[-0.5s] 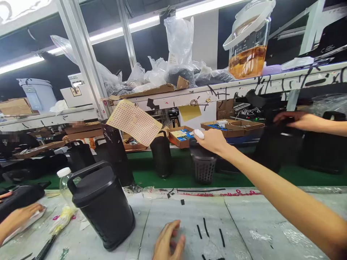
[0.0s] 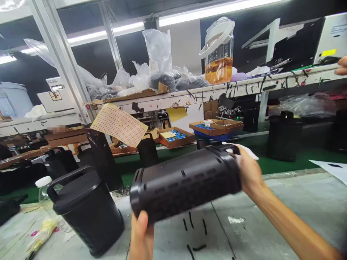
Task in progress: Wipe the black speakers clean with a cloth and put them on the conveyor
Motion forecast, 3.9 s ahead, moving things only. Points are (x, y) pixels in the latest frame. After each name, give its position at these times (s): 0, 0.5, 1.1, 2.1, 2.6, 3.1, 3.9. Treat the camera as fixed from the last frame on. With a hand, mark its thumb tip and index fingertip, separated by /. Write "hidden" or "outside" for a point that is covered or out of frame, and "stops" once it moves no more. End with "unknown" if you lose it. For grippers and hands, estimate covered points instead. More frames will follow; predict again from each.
black speaker with handle: (187, 182) (207, 212) (202, 219) (203, 219) (203, 218) (202, 210) (201, 216)
white cloth: (245, 151) (268, 200) (259, 198) (199, 228) (223, 206) (242, 189) (239, 194)
right hand: (239, 147)/(233, 154) (269, 193)/(264, 204) (255, 183)/(250, 186) (173, 247)/(172, 215) unknown

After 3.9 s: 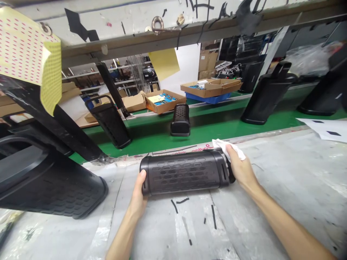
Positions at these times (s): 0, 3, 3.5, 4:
black speaker with handle: (186, 172) (190, 183) (194, 184) (194, 184)
white cloth: (228, 149) (204, 191) (263, 184) (261, 189)
left hand: (144, 168)/(152, 165) (146, 170)/(154, 171) (144, 173)/(153, 173) (144, 175)/(153, 172)
right hand: (229, 144)/(222, 145) (182, 208)/(180, 182) (260, 174)/(250, 174) (265, 172)/(257, 181)

